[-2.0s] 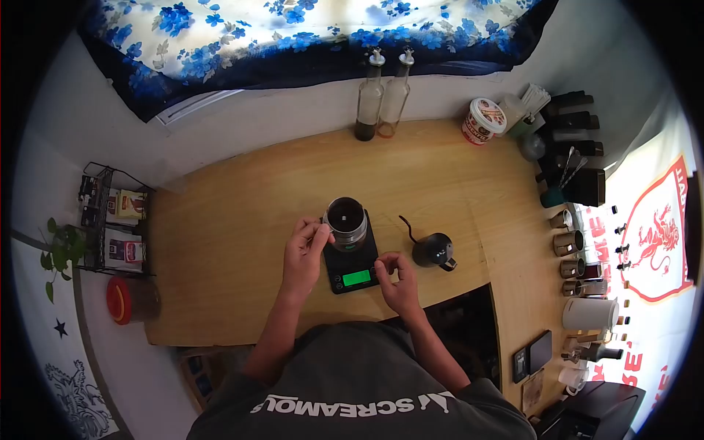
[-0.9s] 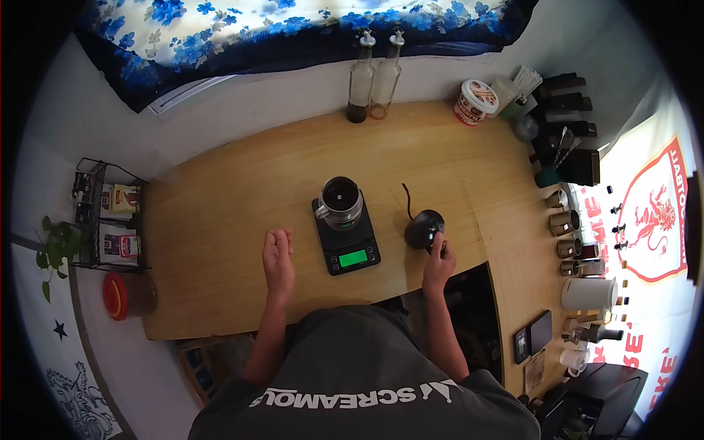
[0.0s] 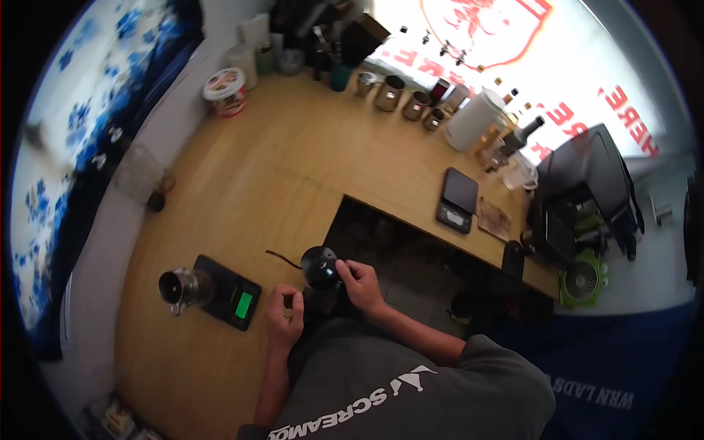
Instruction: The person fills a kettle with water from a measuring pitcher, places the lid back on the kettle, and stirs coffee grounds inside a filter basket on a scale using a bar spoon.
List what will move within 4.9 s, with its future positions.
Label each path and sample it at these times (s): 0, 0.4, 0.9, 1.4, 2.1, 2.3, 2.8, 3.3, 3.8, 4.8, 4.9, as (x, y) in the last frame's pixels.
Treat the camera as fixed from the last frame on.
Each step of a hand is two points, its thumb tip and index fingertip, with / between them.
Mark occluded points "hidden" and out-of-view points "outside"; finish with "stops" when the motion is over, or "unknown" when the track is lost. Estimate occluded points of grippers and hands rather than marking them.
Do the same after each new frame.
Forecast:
black gooseneck kettle: (320, 268) (390, 250) (471, 195) (477, 182) stops
round black kettle lid: (320, 264) (396, 248) (478, 192) (484, 178) (485, 176) (491, 172) (425, 167) stops
clear plastic measuring pitcher: (518, 174) (518, 174) (518, 174) (518, 174) (518, 174) (518, 174) (518, 174) (518, 174) (518, 178) (521, 188) (513, 191)
left hand: (300, 293)/(296, 296) (395, 248)/(378, 253) (482, 195)/(473, 192) (487, 181)/(478, 174) (487, 179)/(480, 173) (491, 170)/(481, 166) (426, 166)/(414, 166) (426, 166)/(416, 169) (425, 165)/(415, 168) (424, 160)/(414, 168) (417, 154)/(410, 167)
right hand: (338, 263)/(345, 280) (408, 249)/(406, 260) (475, 209)/(471, 215) (483, 193)/(476, 199) (482, 192)/(478, 198) (482, 192)/(478, 198) (527, 185)/(532, 188) (531, 181)/(539, 184) (530, 183)/(520, 186) (543, 188)/(539, 198) (537, 191)/(532, 201)

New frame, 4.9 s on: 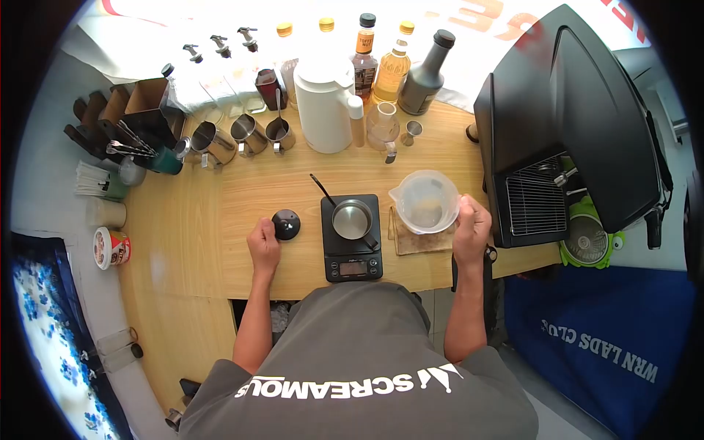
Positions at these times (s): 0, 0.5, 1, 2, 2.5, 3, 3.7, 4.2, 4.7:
clear plastic measuring pitcher: (425, 202) (403, 217) stops
left hand: (268, 218)/(271, 235) (268, 215)/(271, 228) (271, 215)/(272, 228) (272, 216)/(270, 233) (270, 216)/(270, 233) (270, 216)/(271, 232) (298, 225)/(283, 208) (294, 222)/(283, 201) unknown
right hand: (464, 198)/(459, 219) (437, 210)/(444, 231) (432, 214)/(440, 234) stops

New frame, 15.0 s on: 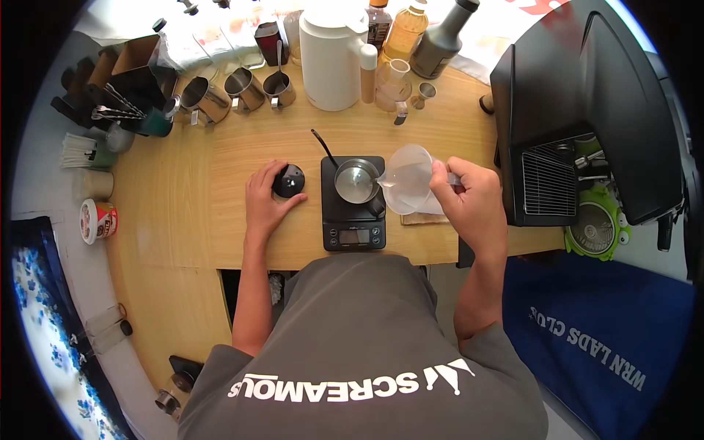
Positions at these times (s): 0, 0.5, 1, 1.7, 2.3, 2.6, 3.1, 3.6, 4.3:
right hand: (433, 165)/(453, 188) (429, 163)/(445, 185) (428, 161)/(445, 181) (427, 161)/(447, 181) (427, 159)/(445, 179) (427, 159)/(445, 178) (425, 159)/(444, 178) (422, 157)/(446, 175) (421, 155)/(445, 170)

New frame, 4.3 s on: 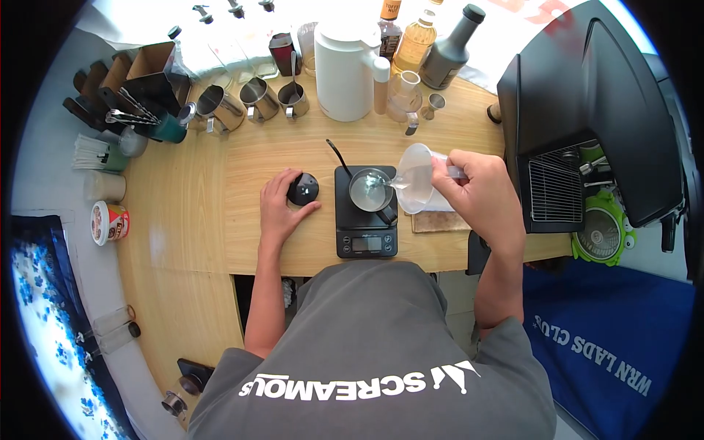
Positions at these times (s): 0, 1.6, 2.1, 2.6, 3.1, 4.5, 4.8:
round black kettle lid: (303, 189) (303, 189) (303, 189) (307, 188) (313, 182) (377, 184) (378, 186)
clear plastic measuring pitcher: (420, 179) (416, 181) (416, 180) (467, 158) (474, 119) (471, 107) (471, 107)
left hand: (318, 204)/(298, 173) (318, 205)/(299, 174) (307, 198)/(296, 179) (307, 194)/(302, 183) (311, 188)/(303, 176) (378, 196)/(374, 181) (378, 196)/(373, 182)
right hand: (433, 164)/(455, 178) (426, 165)/(449, 179) (443, 171)/(449, 192) (492, 173)/(477, 188) (487, 135)/(471, 141) (414, 181)/(413, 179) (400, 192)/(403, 193)

